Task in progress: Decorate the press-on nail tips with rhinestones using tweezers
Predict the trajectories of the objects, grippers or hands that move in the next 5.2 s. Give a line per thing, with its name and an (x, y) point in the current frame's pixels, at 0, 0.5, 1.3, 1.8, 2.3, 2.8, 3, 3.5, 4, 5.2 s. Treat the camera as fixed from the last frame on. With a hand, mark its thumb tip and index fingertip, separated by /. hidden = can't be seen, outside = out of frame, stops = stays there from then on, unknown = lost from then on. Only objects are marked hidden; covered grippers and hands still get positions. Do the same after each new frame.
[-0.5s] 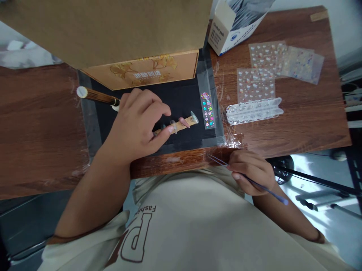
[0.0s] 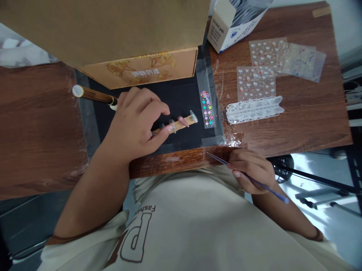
purple tweezers: (247, 176) (251, 176) (252, 172) (232, 160) (231, 158) (233, 156) (231, 167) (217, 186) stops
gold nail stand with press-on tips: (175, 126) (175, 126) (183, 122) (183, 122) (183, 122) (183, 122) (183, 122) (173, 129) stops
left hand: (171, 125)/(166, 115) (171, 126)/(166, 115) (179, 148)/(183, 142) (183, 154)/(183, 148) (186, 154)/(184, 149) (180, 149)/(181, 145) (170, 138)/(172, 133) (171, 132)/(172, 128) (171, 136)/(174, 128) (168, 134)/(169, 126)
right hand: (232, 173)/(226, 173) (236, 172)/(229, 173) (244, 176)/(235, 172) (231, 163)/(219, 161) (232, 162)/(218, 159) (237, 160)/(225, 157) (235, 178)/(224, 174) (205, 183)/(200, 184) (204, 181)/(198, 182) (205, 181)/(196, 181)

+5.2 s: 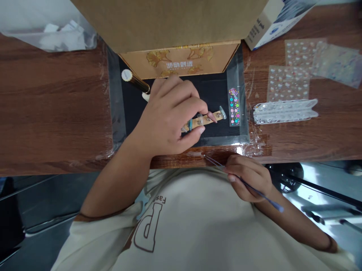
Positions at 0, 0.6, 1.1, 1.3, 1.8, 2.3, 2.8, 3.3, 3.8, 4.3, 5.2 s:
purple tweezers: (242, 181) (241, 181) (282, 152) (308, 133) (289, 128) (293, 129) (297, 129) (297, 129) (279, 133) (273, 132) (295, 125)
gold nail stand with press-on tips: (203, 120) (202, 120) (200, 121) (202, 119) (207, 117) (208, 118) (211, 117) (211, 118) (206, 119) (206, 118) (213, 115)
left hand: (200, 125)/(204, 116) (202, 125)/(204, 117) (199, 122)/(199, 113) (201, 123)/(200, 113) (204, 121)/(206, 113) (212, 117)/(201, 118) (202, 119)/(209, 118) (208, 121)/(210, 119) (210, 122)/(208, 111) (207, 124)/(208, 111) (208, 125)/(212, 120)

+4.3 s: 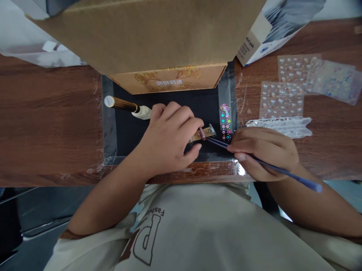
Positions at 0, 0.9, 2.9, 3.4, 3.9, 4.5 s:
purple tweezers: (260, 161) (282, 156) (315, 173) (301, 164) (299, 165) (298, 164)
gold nail stand with press-on tips: (197, 135) (204, 133) (193, 135) stops
left hand: (198, 143)/(198, 129) (198, 144)/(203, 138) (192, 136)/(194, 133) (191, 133)/(192, 128) stops
right hand: (234, 154)/(228, 155) (253, 150)/(246, 150) (297, 166)/(291, 162) (278, 154)/(272, 152) (274, 155)/(270, 154) (275, 155)/(270, 153)

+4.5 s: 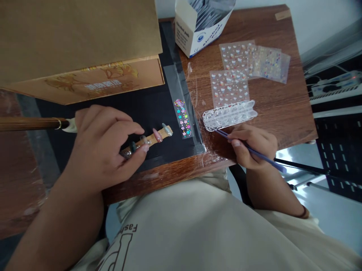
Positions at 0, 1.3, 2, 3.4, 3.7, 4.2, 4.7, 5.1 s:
purple tweezers: (248, 148) (246, 148) (248, 150) (247, 158) (218, 173) (211, 193) (209, 174) (208, 172)
gold nail stand with press-on tips: (147, 142) (146, 143) (149, 142) (144, 144) (138, 147) (146, 142) stops
left hand: (145, 142)/(141, 134) (147, 143)/(140, 133) (147, 143)/(140, 133) (145, 142)/(138, 135) (142, 147)/(138, 138) (152, 167)/(152, 157) (153, 167)/(150, 166) (155, 164)/(151, 168)
right hand: (231, 143)/(226, 143) (229, 143)/(226, 143) (231, 143)/(225, 144) (233, 155)/(227, 154) (204, 168)/(198, 171) (198, 191)/(189, 194) (205, 174)/(190, 174) (204, 172)/(186, 175)

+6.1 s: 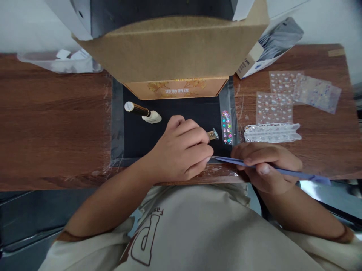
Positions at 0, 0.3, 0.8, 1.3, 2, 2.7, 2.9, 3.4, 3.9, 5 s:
purple tweezers: (267, 168) (268, 168) (267, 163) (269, 164) (268, 167) (246, 167) (249, 167) (251, 168) (252, 169) (260, 170)
gold nail stand with press-on tips: (210, 135) (210, 135) (210, 135) (210, 135) (210, 135) (199, 140) stops
left hand: (206, 154)/(205, 158) (205, 154)/(203, 160) (205, 150)/(208, 158) (207, 153)/(205, 160) (201, 149)/(208, 153) (201, 149)/(189, 139) (200, 146)/(190, 139) (198, 147)/(190, 139) (193, 145)/(198, 138) (191, 142)/(201, 132)
right hand: (259, 170)/(247, 166) (259, 170)/(247, 165) (263, 164)/(250, 160) (264, 166)/(250, 163) (262, 170)/(250, 165) (232, 165)/(226, 160) (236, 165)/(229, 159) (235, 165)/(229, 162) (236, 166)/(231, 162) (245, 169)/(236, 167)

